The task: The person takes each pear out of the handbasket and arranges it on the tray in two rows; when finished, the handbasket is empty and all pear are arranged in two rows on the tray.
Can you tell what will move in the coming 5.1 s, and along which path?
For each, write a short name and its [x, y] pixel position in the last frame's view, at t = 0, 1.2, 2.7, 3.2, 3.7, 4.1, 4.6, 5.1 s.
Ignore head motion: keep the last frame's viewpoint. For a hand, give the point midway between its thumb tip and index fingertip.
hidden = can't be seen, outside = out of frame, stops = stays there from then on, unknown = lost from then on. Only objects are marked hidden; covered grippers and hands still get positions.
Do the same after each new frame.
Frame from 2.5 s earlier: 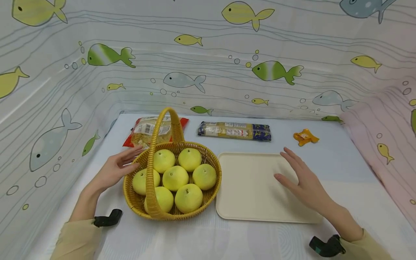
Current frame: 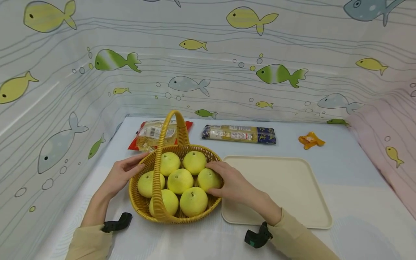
yellow-green pear: [209, 181] [209, 180] [223, 163] [229, 159] [234, 158] stops
right hand: [202, 179] [201, 179] [219, 163] [225, 159] [229, 157] stops

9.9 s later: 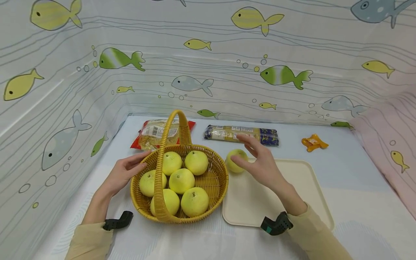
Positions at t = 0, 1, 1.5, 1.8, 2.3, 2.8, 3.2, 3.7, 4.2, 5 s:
right hand: [231, 147] [195, 178] [188, 190] [188, 193] [187, 199] stops

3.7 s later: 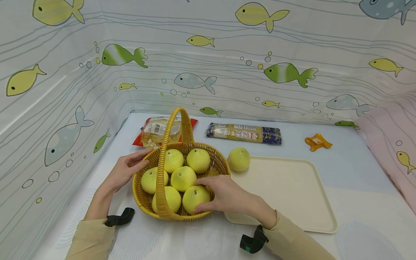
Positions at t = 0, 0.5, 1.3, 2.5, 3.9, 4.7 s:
yellow-green pear: [196, 199] [196, 200] [196, 199] [197, 198] [205, 184] [224, 172]
right hand: [189, 200] [188, 199] [189, 198] [190, 197] [201, 184] [220, 170]

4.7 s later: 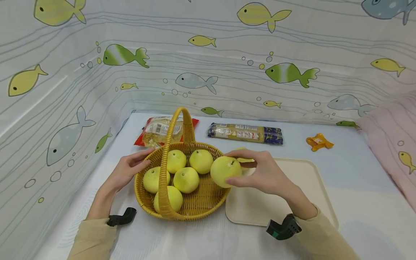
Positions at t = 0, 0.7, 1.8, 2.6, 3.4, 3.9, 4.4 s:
yellow-green pear: [226, 172] [256, 163] [269, 156] [265, 160] stops
right hand: [222, 170] [255, 160] [268, 152] [263, 156] [262, 157] stops

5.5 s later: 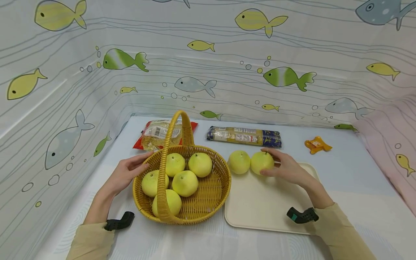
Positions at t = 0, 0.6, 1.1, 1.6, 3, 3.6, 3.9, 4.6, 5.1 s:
right hand: [258, 161] [263, 155] [266, 151] [264, 150] [235, 151] [223, 149] [215, 150] [203, 152] [197, 153]

